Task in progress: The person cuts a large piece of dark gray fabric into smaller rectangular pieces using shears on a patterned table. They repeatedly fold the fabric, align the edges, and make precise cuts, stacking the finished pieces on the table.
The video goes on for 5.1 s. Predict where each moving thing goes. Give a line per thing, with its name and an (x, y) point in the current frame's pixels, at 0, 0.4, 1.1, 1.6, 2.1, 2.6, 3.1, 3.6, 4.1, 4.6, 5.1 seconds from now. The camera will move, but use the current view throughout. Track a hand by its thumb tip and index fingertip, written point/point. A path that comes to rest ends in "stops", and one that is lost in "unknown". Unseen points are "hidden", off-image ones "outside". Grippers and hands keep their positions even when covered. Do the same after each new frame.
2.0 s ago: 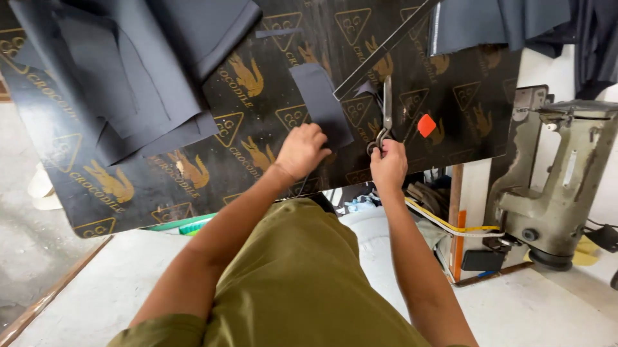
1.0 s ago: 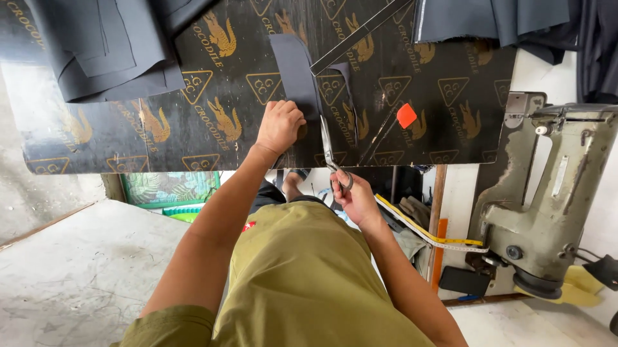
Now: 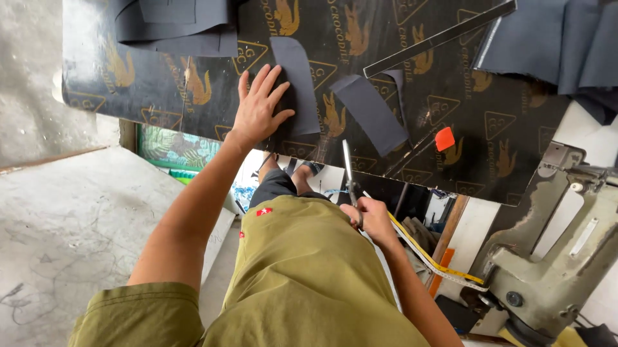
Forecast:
metal tailor's shears: (351, 183) (330, 171) (325, 155) (321, 146) (319, 131) (317, 119) (314, 110) (313, 103) (313, 100) (322, 109) (329, 116)
small gray fabric piece with curved corner: (297, 87) (300, 85) (298, 89) (299, 91) (299, 90) (301, 94) (300, 96) (301, 100) (300, 106) (289, 111) (280, 107)
left hand: (293, 112)/(287, 84) (300, 120)/(290, 83) (299, 126)/(290, 86) (298, 129)/(292, 87) (298, 129)/(292, 88) (298, 118)/(291, 85) (297, 119)/(290, 88) (301, 111)/(296, 87) (301, 116)/(297, 93) (284, 116)/(292, 93) (273, 109)/(290, 91)
right hand: (341, 208)/(352, 217) (326, 193)/(335, 204) (314, 178)/(332, 186) (308, 169)/(329, 178) (303, 154)/(321, 167) (299, 140)/(317, 156) (298, 130)/(316, 146) (297, 123)/(314, 141) (296, 121)/(314, 139) (309, 131)/(328, 145) (317, 138)/(337, 151)

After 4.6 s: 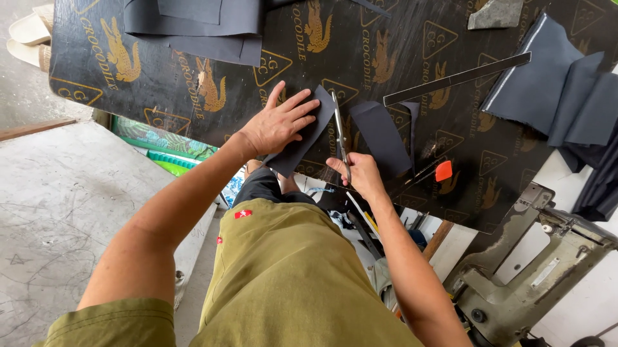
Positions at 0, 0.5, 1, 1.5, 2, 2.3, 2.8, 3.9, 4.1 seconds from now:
metal tailor's shears: (341, 138) (345, 144) (344, 136) (346, 130) (333, 144) (317, 173) (442, 183) (487, 182) (487, 182)
small gray fabric piece with curved corner: (307, 135) (299, 130) (295, 128) (295, 127) (302, 83) outside hidden hidden hidden
small gray rectangular fabric piece: (380, 139) (380, 139) (380, 139) (380, 139) (380, 139) (380, 139) (380, 139) (428, 142) hidden
long gray fabric strip with white selvage: (550, 87) (550, 87) (550, 87) (550, 87) (550, 87) (550, 87) (550, 87) (601, 110) (579, 98)
long black ruler: (458, 79) (458, 79) (458, 79) (458, 79) (458, 79) (458, 79) (458, 79) (458, 79) (474, 78)
thin curved gray fabric scrap: (414, 109) (414, 109) (414, 109) (414, 109) (414, 109) (414, 109) (414, 109) (440, 117) (439, 109)
left hand: (300, 138)/(313, 118) (290, 129)/(311, 114) (290, 129)/(310, 115) (290, 128)/(310, 116) (290, 91)/(289, 88) outside (269, 144)/(278, 120) (429, 175)/(438, 162) (433, 119)/(440, 97)
right hand: (326, 159)/(342, 174) (333, 166)/(350, 181) (331, 161)/(351, 171) (336, 156)/(357, 166) (320, 172)/(344, 182) (306, 197)/(329, 207) (423, 179)/(420, 199) (575, 146)/(596, 142) (577, 128)/(607, 126)

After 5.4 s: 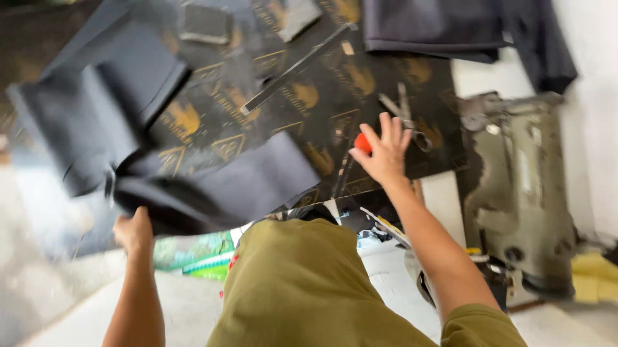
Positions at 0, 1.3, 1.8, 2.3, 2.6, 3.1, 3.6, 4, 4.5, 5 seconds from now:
long gray fabric strip with white selvage: (227, 188) (221, 173) (222, 181) (264, 124) (208, 163) (225, 175) (264, 165) (258, 167) (259, 163) (268, 158)
orange tailor's chalk: (363, 144) (363, 144) (363, 144) (363, 144) (363, 144) (363, 144) (363, 144) (363, 144) (363, 144) (405, 101)
left hand: (144, 210)/(138, 218) (267, 189)/(265, 186) (239, 212)/(218, 187) (106, 190)/(94, 170) (151, 213)/(160, 194) (263, 185)/(248, 167) (264, 182)/(251, 166) (134, 198)/(130, 207) (130, 202)/(118, 203) (265, 109)/(256, 92)
right hand: (355, 151)/(363, 127) (266, 201)/(260, 172) (251, 176)/(250, 175) unknown

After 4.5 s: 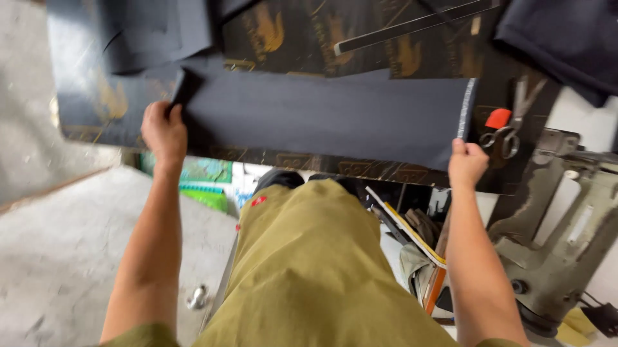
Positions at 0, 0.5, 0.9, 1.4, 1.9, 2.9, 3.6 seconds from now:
long black ruler: (415, 26) (436, 23) (416, 23) (372, 124) (351, 151) (357, 154) (361, 153)
orange tailor's chalk: (498, 119) (507, 115) (486, 122) (419, 189) (319, 205) (321, 167) (388, 169)
left hand: (178, 106)/(166, 102) (364, 61)/(366, 37) (349, 63)/(348, 53) (312, 118)/(313, 112) (316, 143)/(349, 146) (323, 151)/(364, 156) (323, 150)/(366, 155)
right hand: (457, 140)/(460, 144) (481, 134)/(492, 116) (482, 127)/(496, 115) (427, 180)/(424, 182) (316, 198)/(320, 202) (316, 166)/(307, 171) (383, 169)/(374, 173)

